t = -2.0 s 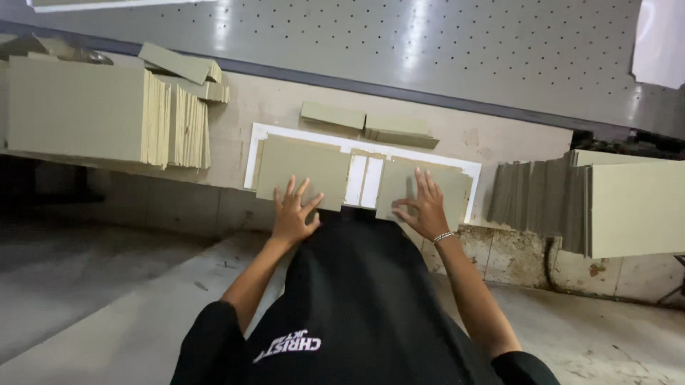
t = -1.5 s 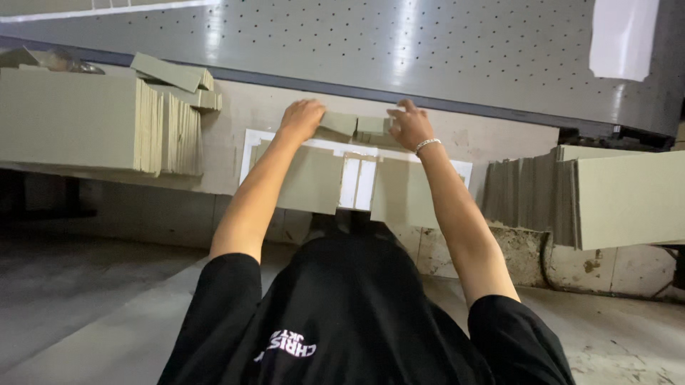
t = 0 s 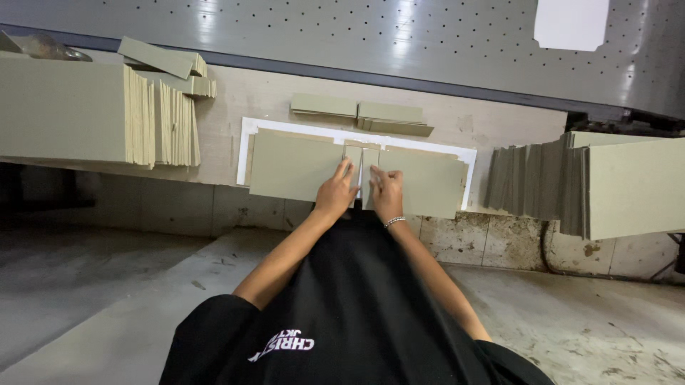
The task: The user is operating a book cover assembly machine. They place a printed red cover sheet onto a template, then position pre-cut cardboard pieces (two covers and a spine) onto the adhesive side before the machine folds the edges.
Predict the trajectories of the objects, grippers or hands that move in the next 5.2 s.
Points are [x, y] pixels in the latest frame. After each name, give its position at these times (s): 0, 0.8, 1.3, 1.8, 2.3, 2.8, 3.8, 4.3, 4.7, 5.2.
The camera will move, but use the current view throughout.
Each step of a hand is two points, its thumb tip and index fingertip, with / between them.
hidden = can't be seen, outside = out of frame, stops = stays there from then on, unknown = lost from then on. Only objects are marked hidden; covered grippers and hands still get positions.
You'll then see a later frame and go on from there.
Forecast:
red cover sheet with white back: [570, 24] [570, 24] [570, 24] [570, 24] [570, 24] [570, 24] outside outside [493, 67] [422, 186]
left hand: [360, 194]/[354, 173] [354, 190]/[357, 167] [358, 185]/[358, 163] [303, 173]/[287, 148] [305, 176]/[290, 149] [300, 164]/[290, 147] [286, 182]/[283, 176] [320, 48]/[316, 42] [302, 77]/[297, 53] [230, 168]/[227, 150]
right hand: [373, 185]/[373, 170] [359, 185]/[369, 155] [359, 183]/[368, 151] [391, 179]/[408, 161] [402, 181]/[440, 157] [407, 76]/[428, 46] outside outside [675, 67]/[683, 90] [456, 181]/[460, 167]

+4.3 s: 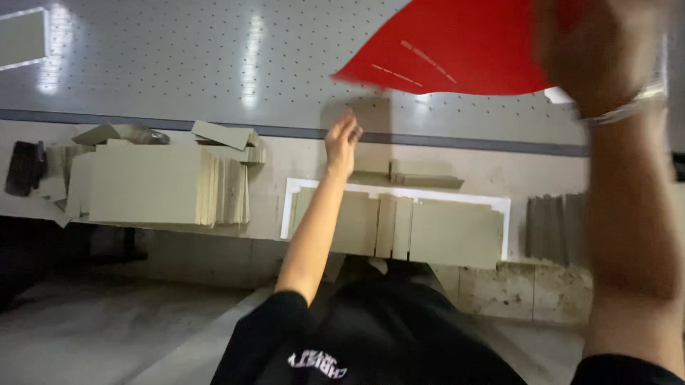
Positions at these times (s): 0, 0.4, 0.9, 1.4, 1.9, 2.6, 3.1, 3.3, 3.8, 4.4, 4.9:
red cover sheet with white back: [471, 45] [515, 153] [433, 239] [439, 237] [437, 232] [384, 241] [372, 238] [372, 238] [380, 231] [387, 221] [384, 220]
left hand: [354, 122]/[350, 116] [339, 145]/[335, 126] [275, 224]/[273, 208] [285, 227]/[287, 208] [287, 225]/[289, 206] [290, 225]/[293, 203] [288, 225]/[295, 202] [287, 225]/[295, 202] [297, 217]/[296, 199] [341, 219]/[326, 192] [342, 220]/[326, 194]
right hand: outside/[528, 6] outside [487, 230]/[490, 216] [488, 235]/[495, 219] [490, 234]/[496, 216] [485, 232]/[492, 216] [484, 235]/[491, 217] [485, 235]/[491, 218] [485, 231]/[491, 218] [470, 227]/[479, 214] [438, 217]/[452, 194]

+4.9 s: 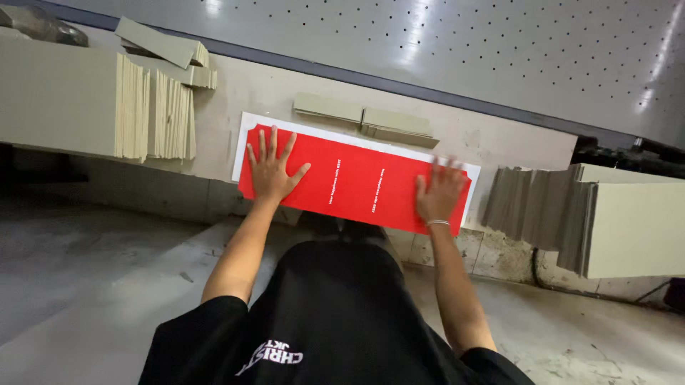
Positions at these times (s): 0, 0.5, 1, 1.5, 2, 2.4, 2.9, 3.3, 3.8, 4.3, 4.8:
large grey cover board: hidden hidden hidden hidden hidden hidden [308, 185] outside stops
large grey cover board: hidden hidden hidden hidden hidden hidden [421, 208] [508, 16] stops
narrow grey spine strip: hidden hidden hidden hidden hidden hidden [354, 191] outside stops
narrow grey spine strip: hidden hidden hidden hidden hidden hidden [373, 196] outside stops
red cover sheet with white back: [356, 180] [355, 182] [353, 182] [350, 190] [355, 189] [354, 189] [366, 164] outside stops
large grey cover board: hidden hidden hidden hidden [647, 221] [647, 221] [647, 221] [647, 221] [647, 221] [647, 221] [657, 231]
left hand: [311, 168]/[296, 136] [368, 180]/[361, 152] [298, 164]/[285, 134] [342, 182]/[337, 157] [344, 236]/[359, 203] [338, 210]/[361, 211] [309, 160]/[315, 156] outside [343, 166]/[342, 149] [333, 183]/[335, 169] [339, 182]/[340, 170]
right hand: [415, 177]/[435, 154] [427, 178]/[451, 158] [312, 180]/[318, 157] [418, 184]/[446, 167] [372, 223]/[382, 194] [367, 220]/[356, 204] [445, 189]/[450, 190] outside [433, 186]/[436, 182] [615, 302]/[630, 275] [673, 301]/[669, 266]

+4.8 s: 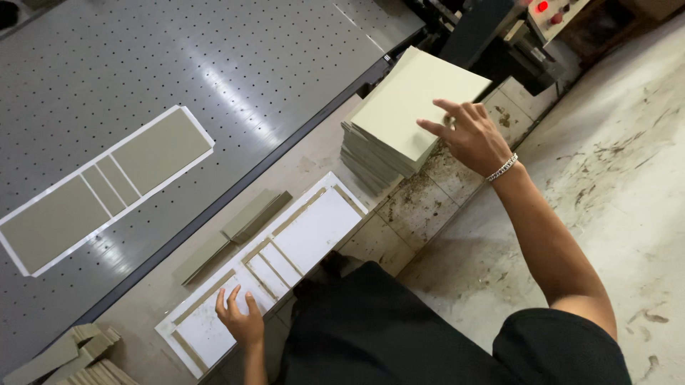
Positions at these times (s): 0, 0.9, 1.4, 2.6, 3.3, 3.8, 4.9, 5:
large grey cover board: [420, 104] [327, 235] [317, 230] [321, 231] [311, 234] stops
large grey cover board: hidden outside outside outside [215, 334] [216, 323] stops
left hand: [248, 298]/[241, 290] [237, 325]/[230, 319] [198, 344]/[191, 339] outside [268, 333]/[255, 318] [262, 328]/[256, 310] [236, 243]/[234, 242] [240, 243]/[235, 243]
right hand: [455, 133]/[420, 126] [332, 272]/[312, 269] [326, 263]/[302, 263] [323, 267]/[306, 242] [311, 266]/[297, 241] [308, 263]/[295, 240] [266, 223]/[260, 219] [266, 223]/[261, 221]

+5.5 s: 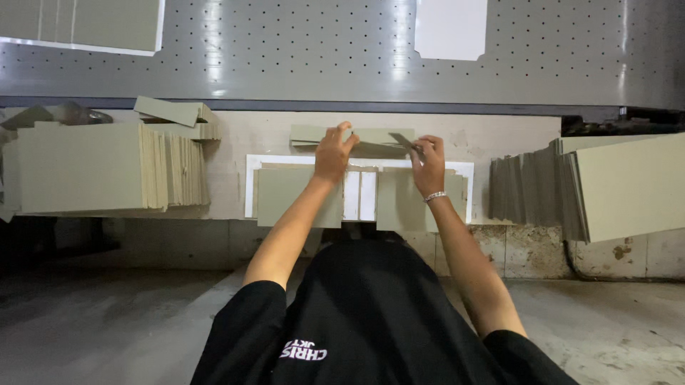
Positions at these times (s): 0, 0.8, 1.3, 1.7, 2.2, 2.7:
narrow grey spine strip: [349, 139] [342, 194] [348, 204] [349, 202] stops
narrow grey spine strip: [407, 144] [375, 197] [372, 200] [368, 198] stops
left hand: [359, 144]/[356, 144] [330, 223]/[336, 207] [339, 235]/[346, 214] [340, 231]/[347, 207] [342, 231]/[347, 207] [350, 225]/[351, 208]
right hand: [412, 155]/[414, 150] [368, 213]/[380, 195] [370, 211]/[374, 194] [362, 214]/[370, 195] stops

